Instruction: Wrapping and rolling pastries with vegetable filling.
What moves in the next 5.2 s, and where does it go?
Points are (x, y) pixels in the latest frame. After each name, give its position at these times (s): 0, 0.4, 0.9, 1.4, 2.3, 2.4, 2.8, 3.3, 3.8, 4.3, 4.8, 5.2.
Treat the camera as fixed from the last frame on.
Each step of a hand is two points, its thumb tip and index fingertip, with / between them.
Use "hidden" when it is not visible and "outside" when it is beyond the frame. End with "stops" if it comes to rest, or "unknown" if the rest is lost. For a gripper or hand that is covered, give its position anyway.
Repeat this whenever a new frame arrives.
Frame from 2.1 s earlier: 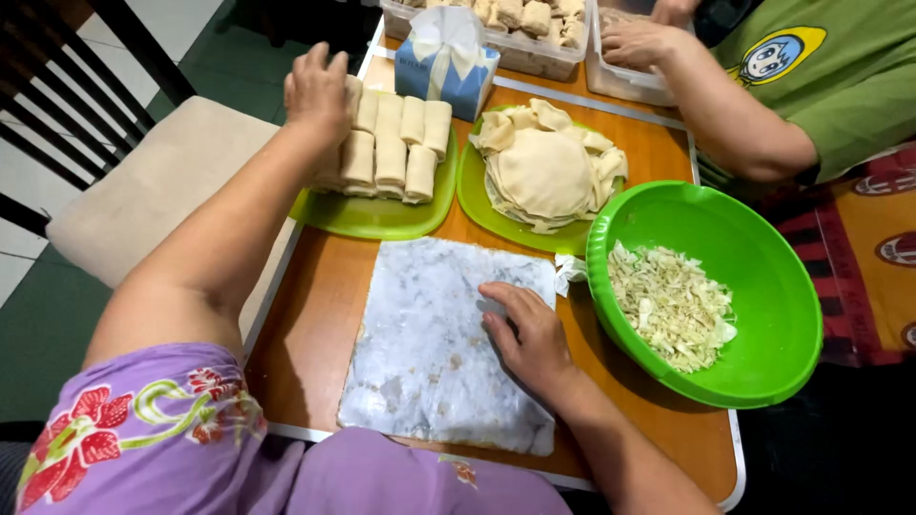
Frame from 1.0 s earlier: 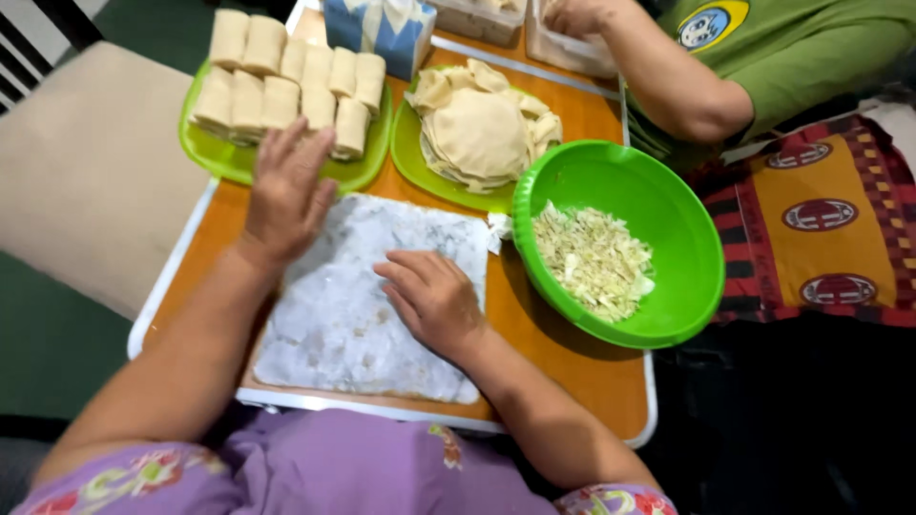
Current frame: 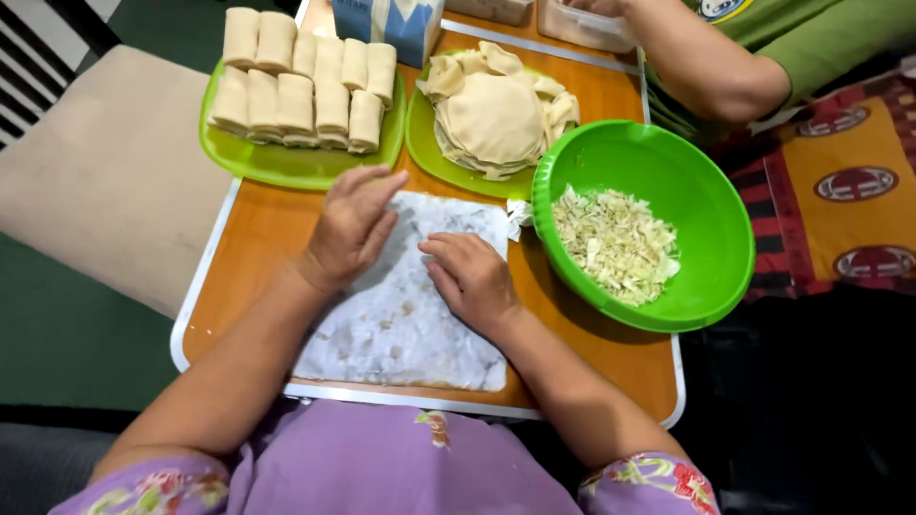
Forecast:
heap of shredded cabbage filling: (615, 243) (615, 243) (615, 243) (590, 255) (585, 242) (588, 237) (589, 263) (598, 251) (594, 266) (606, 258) (599, 265) (599, 265)
left hand: (393, 212)/(401, 175) (388, 218)/(395, 177) (367, 150)/(355, 65) (380, 148)/(375, 41) (374, 163)/(379, 53) (375, 162)/(375, 51) (364, 154)/(359, 49) (350, 149)/(343, 41) (351, 168)/(353, 59) (355, 174)/(358, 65) (375, 218)/(388, 124) (338, 174)/(331, 68)
right hand: (430, 265)/(425, 247) (411, 276)/(408, 256) (597, 194)/(607, 160) (583, 283)/(593, 222) (602, 270)/(613, 235) (609, 235)/(618, 211) (568, 261)/(577, 191) (618, 242)/(621, 200) (574, 288)/(573, 213) (628, 243)/(637, 212) (644, 235)/(612, 217) (548, 154)/(527, 121)

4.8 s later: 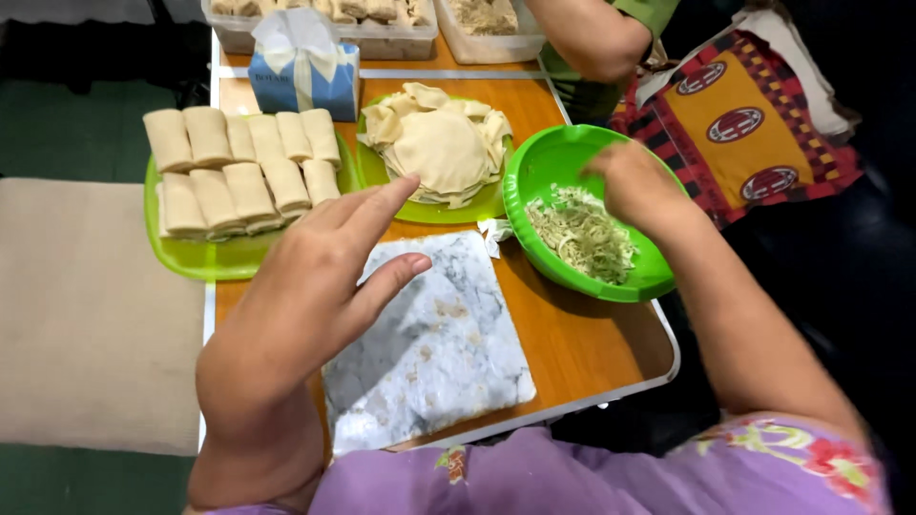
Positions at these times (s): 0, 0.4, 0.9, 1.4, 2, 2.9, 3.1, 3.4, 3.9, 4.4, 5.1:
round pastry wrapper: (441, 150) (441, 150) (441, 150) (441, 150) (441, 150) (441, 150) (441, 150) (461, 143) (460, 146) (464, 147) (470, 150)
left hand: (422, 258)/(409, 169) (379, 229)/(347, 135) (353, 245)/(309, 149) (355, 250)/(316, 153) (412, 177)/(409, 144) (380, 130)/(378, 129) (399, 126)/(395, 122) (421, 124)/(418, 123) (413, 126)/(410, 127) (421, 122)/(423, 123) (446, 130)/(437, 124)
right hand: (618, 194)/(584, 187) (525, 150)/(498, 126) (433, 190)/(437, 178) (434, 188)/(435, 181) (441, 171)/(445, 166) (442, 181)/(444, 174) stops

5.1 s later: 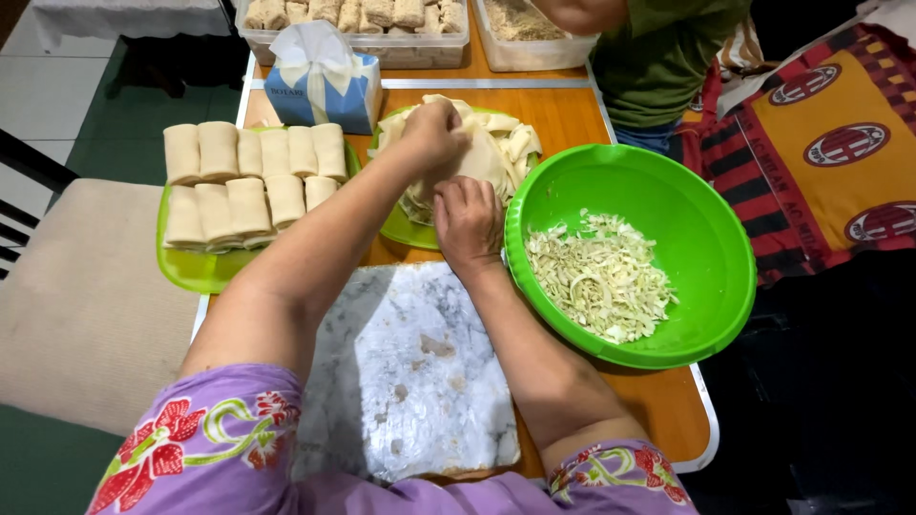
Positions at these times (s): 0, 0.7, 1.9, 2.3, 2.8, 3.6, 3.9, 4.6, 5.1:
round pastry wrapper: (469, 157) (454, 151) (324, 369) (327, 303) (356, 349) (361, 342) (368, 339) (344, 337) (355, 324)
left hand: (462, 131)/(453, 123) (458, 131)/(462, 129) (286, 360)/(302, 327) (291, 336)/(302, 317) (324, 337)/(309, 316) (316, 327)/(328, 297) (314, 327)/(334, 305) (307, 313)/(299, 284) (321, 325)/(324, 293)
right hand: (438, 198)/(439, 189) (435, 192)/(445, 161) (362, 341)/(360, 329) (406, 310)/(368, 312) (377, 319)/(385, 293) (381, 308)/(377, 286) (396, 292)/(392, 281) (324, 389)/(321, 375) (302, 415)/(294, 407)

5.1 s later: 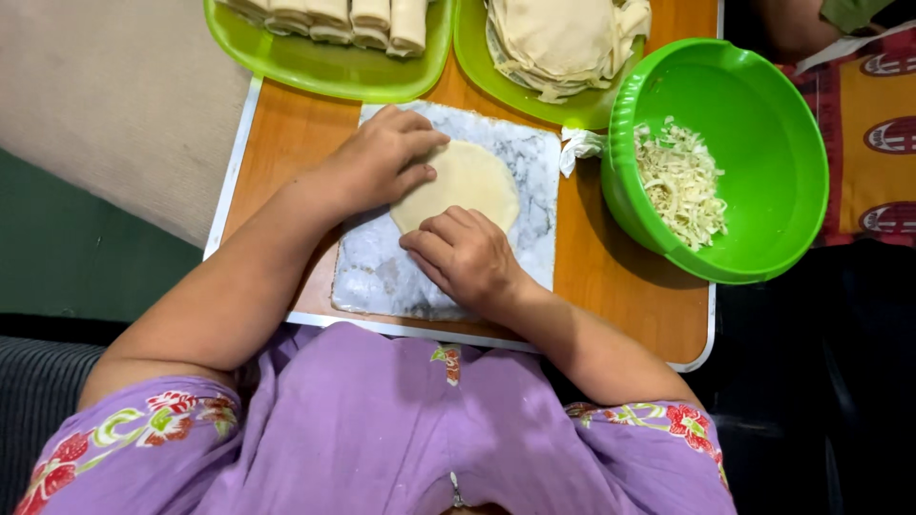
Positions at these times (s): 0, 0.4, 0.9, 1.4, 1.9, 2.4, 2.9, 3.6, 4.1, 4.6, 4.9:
round pastry wrapper: (461, 186) (453, 206) (479, 212) stops
heap of shredded cabbage filling: (680, 183) (680, 183) (671, 186) (682, 192) (682, 179) (686, 183) (703, 195) (720, 187) (746, 192) stops
left hand: (429, 175)/(443, 143) (435, 173)/(443, 143) (430, 144)/(453, 102) (432, 144)/(457, 103) (435, 144)/(460, 101) (434, 145)/(458, 103) (435, 145)/(459, 103) (450, 148)/(469, 129) (476, 168)/(483, 151) (480, 161)/(504, 145) (466, 146)/(494, 130)
right hand: (412, 253)/(410, 243) (480, 201)/(483, 186) (675, 241)/(700, 141) (698, 180)/(709, 136) (684, 248)/(710, 184) (691, 192)/(704, 154) (635, 208)/(625, 127) (743, 178)/(751, 116) (765, 144)/(764, 123) (604, 143)/(595, 128) (557, 146)/(562, 113)

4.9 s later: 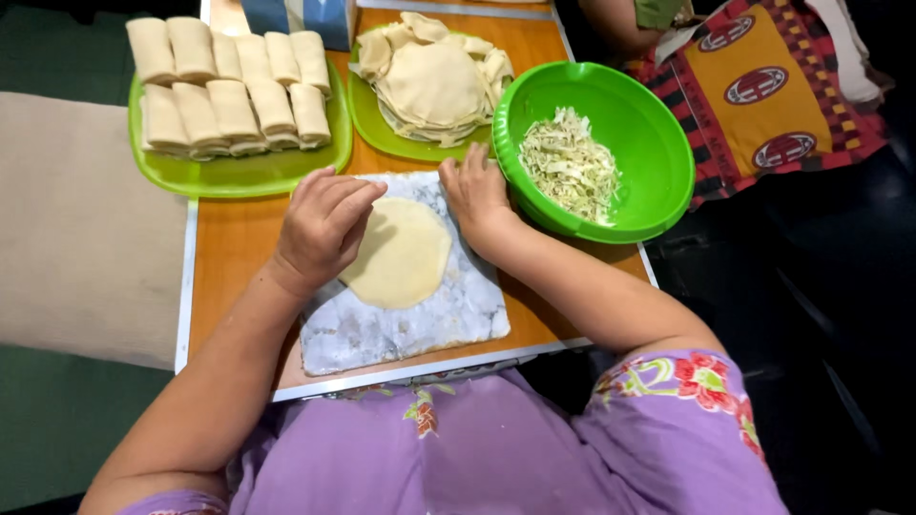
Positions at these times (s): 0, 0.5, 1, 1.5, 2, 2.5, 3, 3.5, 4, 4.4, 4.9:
crumpled white tissue: hidden hidden (441, 118) (453, 150) (472, 180) (476, 196) stops
left hand: (364, 207)/(378, 186) (355, 186)/(349, 142) (430, 131)/(436, 112) (446, 144)/(453, 132) (464, 187)/(470, 180) (461, 203)/(467, 150) (332, 168)/(320, 115) (288, 169)/(275, 124) stops
right hand: (460, 180)/(453, 152) (453, 168)/(456, 167) (441, 134)/(436, 88) (456, 158)/(473, 162) (559, 160)/(563, 119) (572, 199)/(536, 161) (635, 141)/(596, 114) (583, 221)/(554, 156) (579, 130)/(574, 103) (587, 171)/(577, 159) (546, 191)/(552, 156)

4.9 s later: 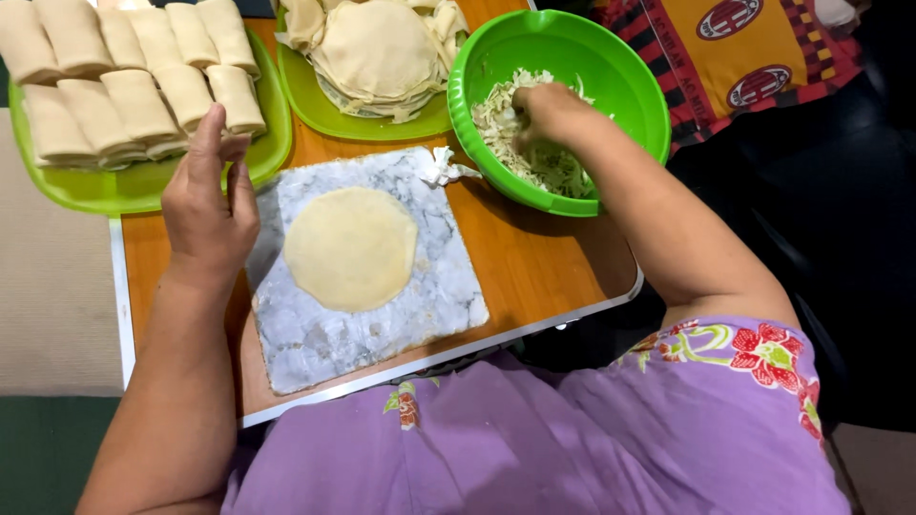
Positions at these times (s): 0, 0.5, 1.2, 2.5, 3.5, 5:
pinch of shredded cabbage: hidden (564, 65) (363, 214) (346, 262) (347, 267) (360, 267)
left hand: (237, 163)/(213, 112) (236, 163)/(210, 113) (237, 162)/(209, 115) (334, 328)/(317, 305) (324, 262)/(335, 242) (354, 253)/(358, 240)
right hand: (517, 154)/(520, 116) (555, 75)/(553, 66) (363, 227)/(354, 215) (367, 244)/(349, 242) (366, 240)/(365, 231) (555, 91)/(553, 76)

